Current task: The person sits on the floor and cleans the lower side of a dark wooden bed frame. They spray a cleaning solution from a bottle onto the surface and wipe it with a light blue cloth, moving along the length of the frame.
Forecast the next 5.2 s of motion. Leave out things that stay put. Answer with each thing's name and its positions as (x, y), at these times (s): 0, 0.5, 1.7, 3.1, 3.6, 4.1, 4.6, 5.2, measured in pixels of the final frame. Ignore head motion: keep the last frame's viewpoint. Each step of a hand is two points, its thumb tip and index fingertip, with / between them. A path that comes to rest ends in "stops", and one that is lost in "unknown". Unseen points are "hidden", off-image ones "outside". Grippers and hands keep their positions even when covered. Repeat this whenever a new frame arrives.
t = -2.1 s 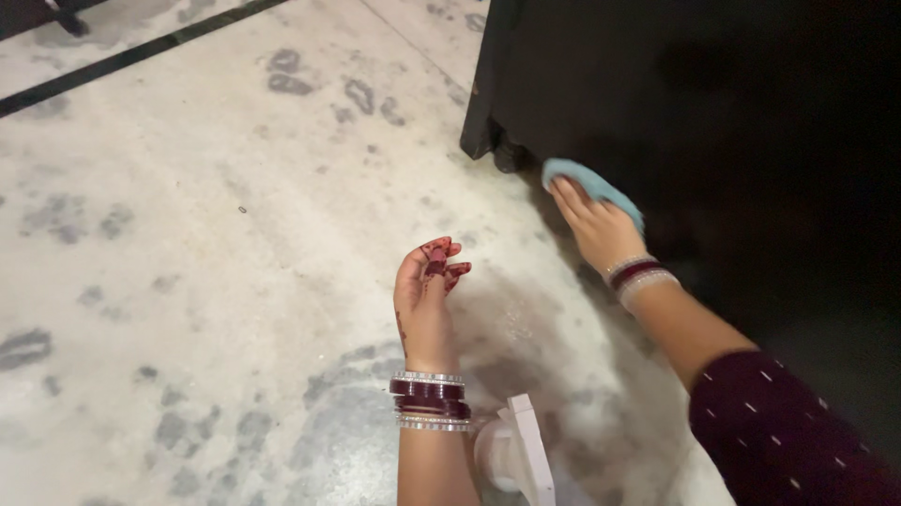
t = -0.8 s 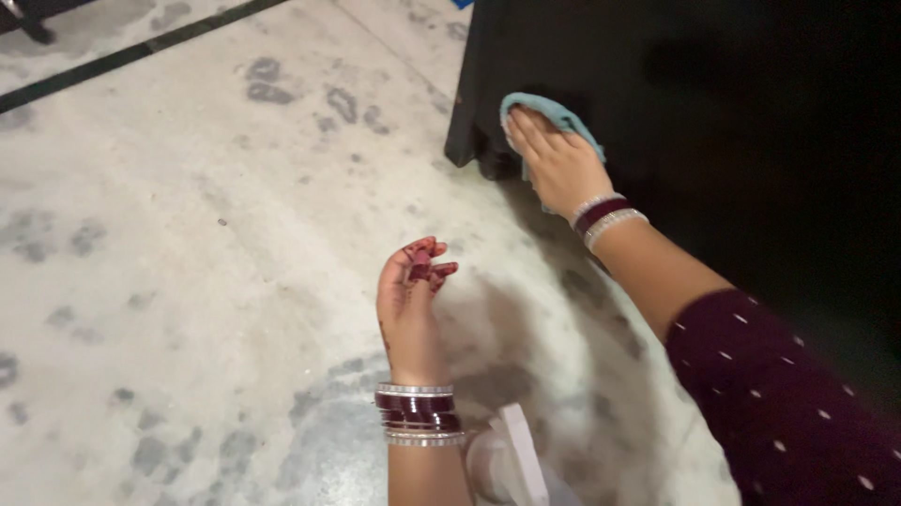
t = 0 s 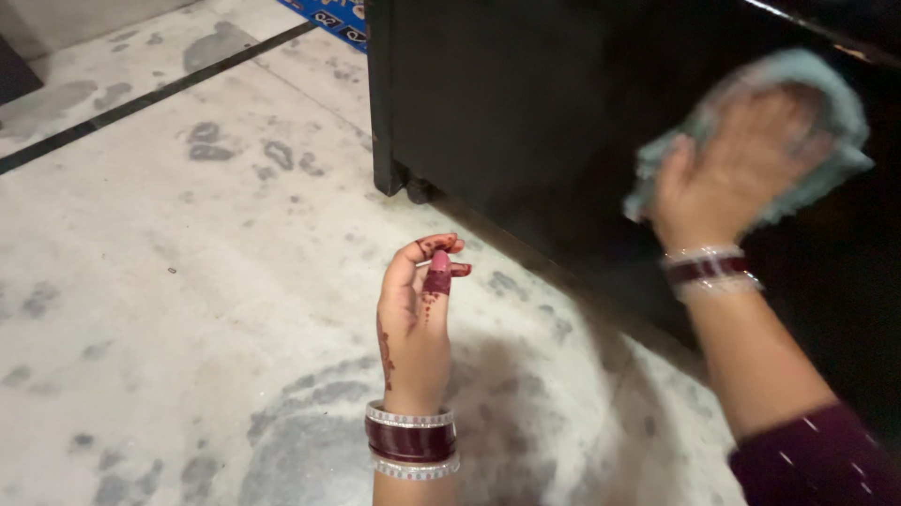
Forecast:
light blue cloth: (753, 134) (536, 195) (472, 119) (578, 234) (786, 306) outside (758, 340) (660, 254)
left hand: (441, 259)/(447, 242) (414, 260)/(419, 242) (364, 279)/(371, 267) (503, 298)/(498, 272) (601, 323)/(601, 304) (618, 336)/(615, 320) (611, 339)/(610, 326) (597, 339)/(600, 327)
right hand: (677, 151)/(744, 97) (516, 237)/(495, 196) (456, 163)/(430, 119) (565, 268)/(539, 229) (728, 312)/(766, 290) (892, 422)/outside (701, 323)/(765, 330) (630, 281)/(624, 247)

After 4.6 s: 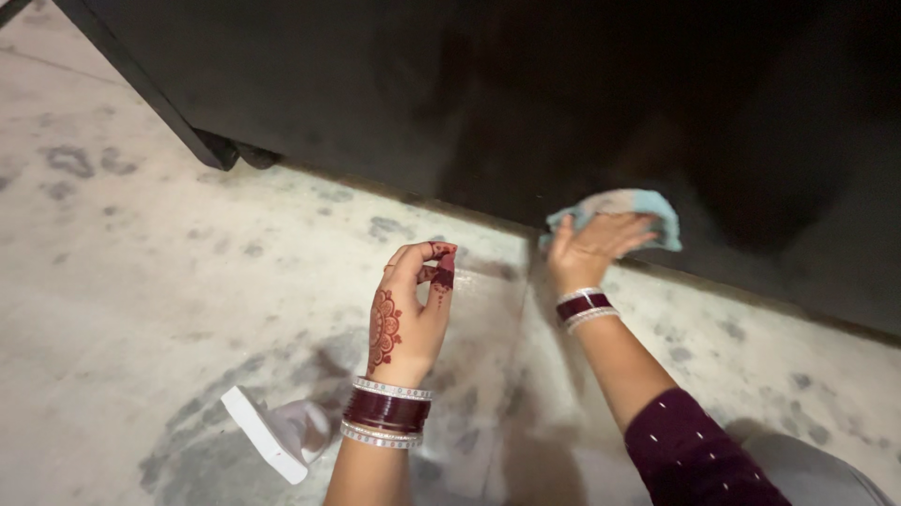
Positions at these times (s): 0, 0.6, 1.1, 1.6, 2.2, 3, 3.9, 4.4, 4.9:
light blue cloth: (615, 216) (497, 162) (767, 206) (808, 289) (675, 305) outside outside outside (731, 210)
left hand: (451, 262)/(449, 249) (444, 266)/(447, 253) (451, 280)/(455, 271) (516, 288)/(519, 283) (581, 310)/(580, 297) (675, 452)/(656, 427) outside (766, 469)/(728, 435) (560, 262)/(538, 230)
right hand: (566, 216)/(620, 205) (480, 197)/(460, 164) (708, 220)/(755, 185) (801, 287)/(840, 302) (728, 286)/(706, 276) outside/(892, 466) outside outside (703, 231)/(836, 169)

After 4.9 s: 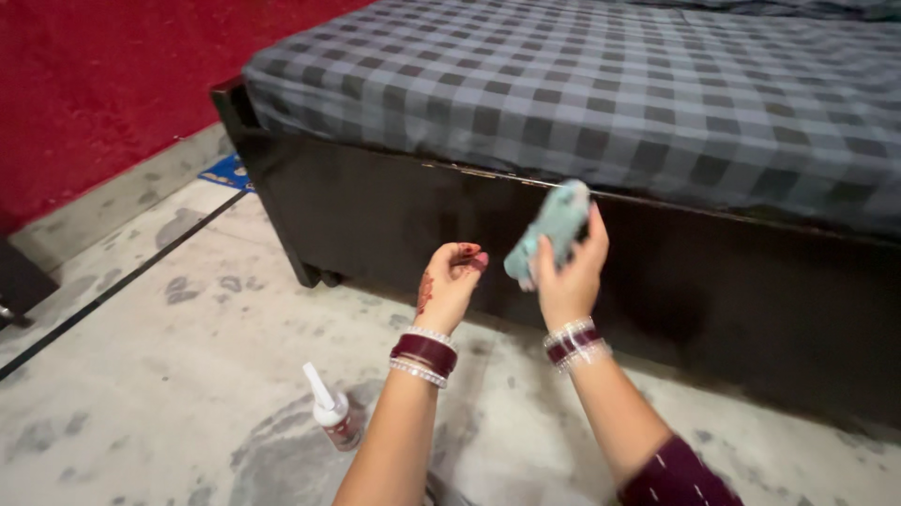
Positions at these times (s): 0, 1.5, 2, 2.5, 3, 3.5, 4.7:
light blue cloth: (550, 232) (809, 261) (752, 350) (719, 299) (617, 245) (743, 301) (790, 201)
left hand: (484, 260)/(478, 250) (623, 238)/(638, 177) (623, 242)/(640, 174) (619, 231)/(647, 167) (625, 227)/(644, 165) (639, 233)/(645, 173) (717, 232)/(737, 167)
right hand: (542, 242)/(583, 213) (784, 264)/(838, 247) (746, 345)/(775, 353) (673, 293)/(716, 285) (614, 239)/(599, 223) (707, 291)/(751, 283) (728, 201)/(780, 175)

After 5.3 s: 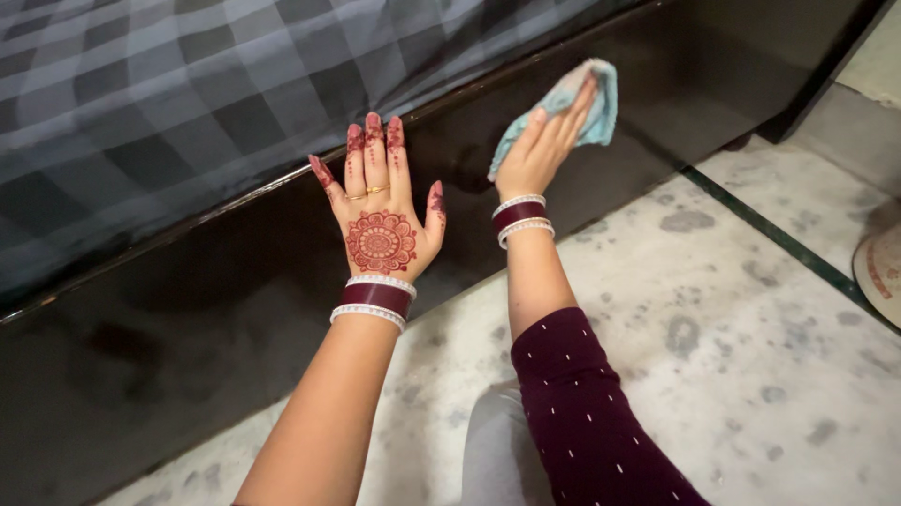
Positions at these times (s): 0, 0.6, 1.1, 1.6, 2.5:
light blue cloth: (566, 115) (538, 246) (507, 257) (489, 162) (555, 71)
left hand: (435, 186)/(389, 117) (425, 186)/(378, 119) (430, 188)/(390, 117) (436, 187)/(392, 118) (462, 184)/(456, 90)
right hand: (543, 110)/(580, 78) (539, 233)/(559, 234) (514, 255)/(528, 241) (438, 189)/(466, 156) (535, 74)/(562, 41)

